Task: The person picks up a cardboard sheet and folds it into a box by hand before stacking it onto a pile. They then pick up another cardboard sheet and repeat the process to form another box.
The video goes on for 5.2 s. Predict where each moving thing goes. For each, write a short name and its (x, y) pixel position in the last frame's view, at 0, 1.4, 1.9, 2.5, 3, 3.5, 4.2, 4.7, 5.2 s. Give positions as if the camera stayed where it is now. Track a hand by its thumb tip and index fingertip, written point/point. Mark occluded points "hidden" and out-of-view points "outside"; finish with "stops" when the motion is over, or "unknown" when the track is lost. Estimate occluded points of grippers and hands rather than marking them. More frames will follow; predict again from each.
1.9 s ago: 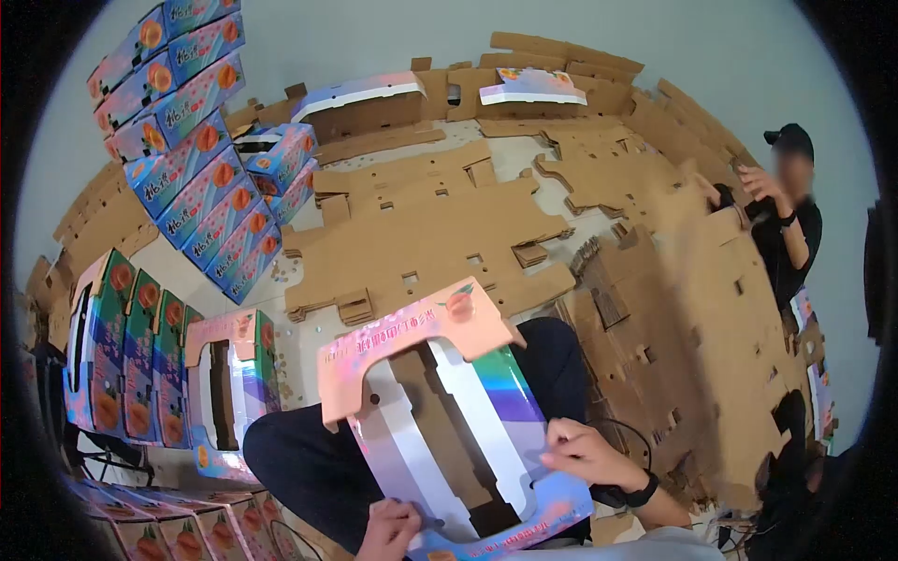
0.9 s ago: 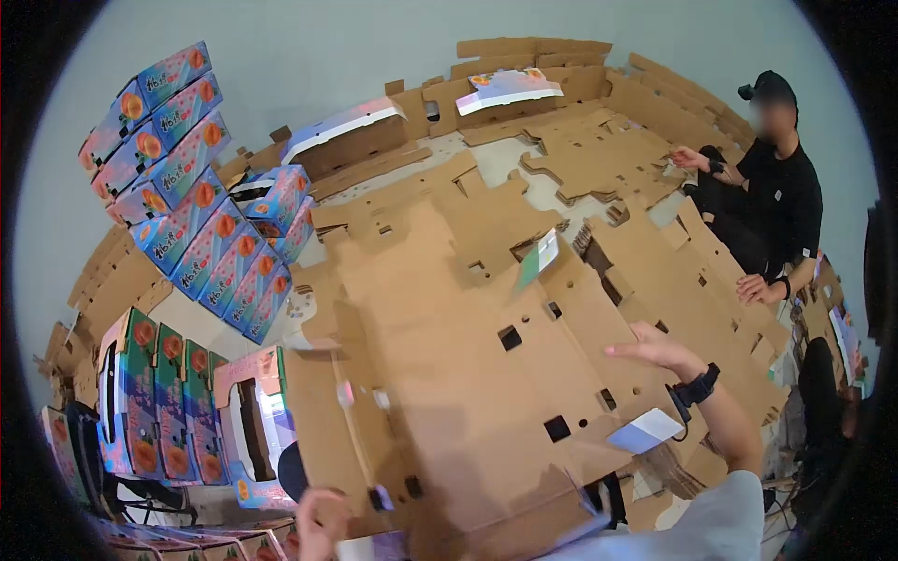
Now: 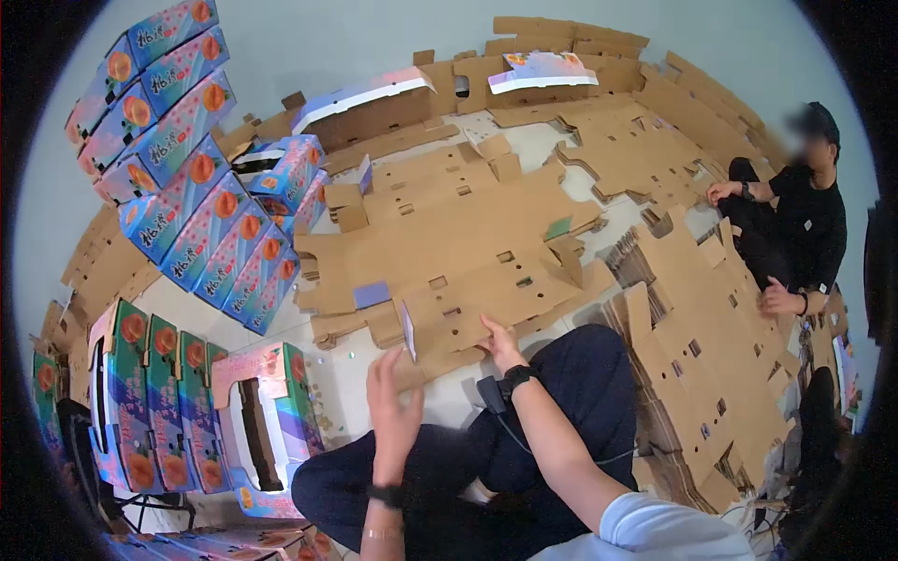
peach-printed cardboard box: (264, 425) (264, 425) (262, 422) (180, 407) (502, 435) (491, 431) (484, 478) (492, 443) (502, 484)
left hand: (414, 382)/(402, 353) (227, 362)/(229, 372) (303, 440)/(263, 433) (251, 490)/(187, 442) (575, 491)/(530, 452) (571, 475)/(523, 440) (565, 489)/(519, 456) (539, 500)/(524, 473) outside
right hand: (482, 314)/(484, 312) (506, 290)/(498, 279) (467, 544)/(470, 532) (442, 497)/(429, 460) (562, 371)/(575, 315) (579, 327)/(580, 299) (255, 290)/(245, 283) (559, 465)/(561, 454) (599, 514)/(617, 502)

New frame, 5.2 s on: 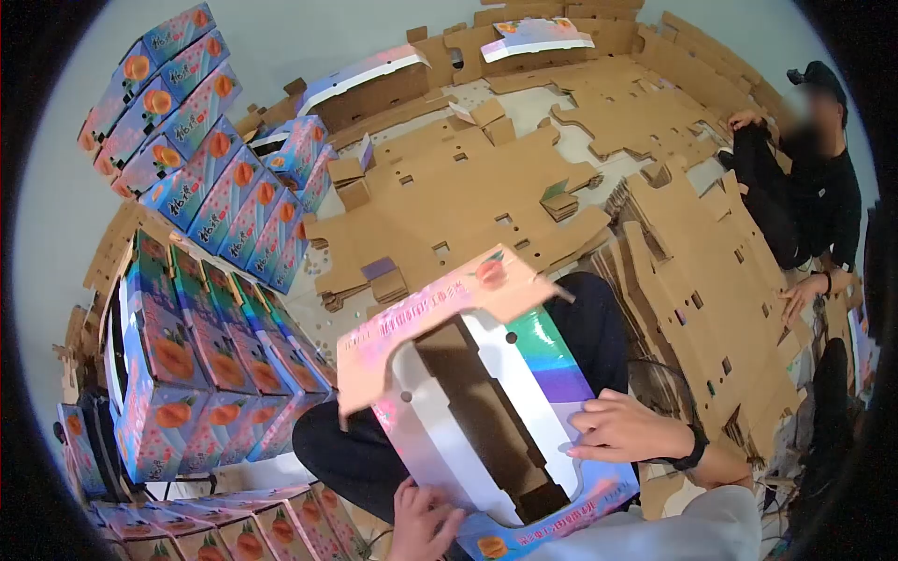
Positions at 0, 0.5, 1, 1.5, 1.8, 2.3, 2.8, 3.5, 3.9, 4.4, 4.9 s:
peach-printed cardboard box: (484, 418) (487, 418) (486, 411) (487, 354) (527, 221) (506, 243) (444, 209) (443, 217) (441, 191) (442, 215) (446, 214)
left hand: (461, 511)/(457, 511) (454, 519)/(455, 511) (476, 477)/(467, 454) (343, 471)/(341, 469) (331, 365)/(335, 342) (332, 227)/(337, 214) (361, 285)/(388, 295) (378, 281)/(401, 280) (353, 273)/(353, 265) (380, 295)/(381, 310) (395, 310)/(382, 314)
right hand: (576, 452)/(599, 442) (514, 407)/(517, 398) (523, 350)/(554, 344) (633, 276)/(625, 233) (730, 186)/(721, 157) (671, 205)/(666, 204) (488, 249)/(484, 252) (536, 214)/(535, 228) (538, 158)/(533, 158) (564, 226)/(567, 226) (570, 262)/(570, 234)

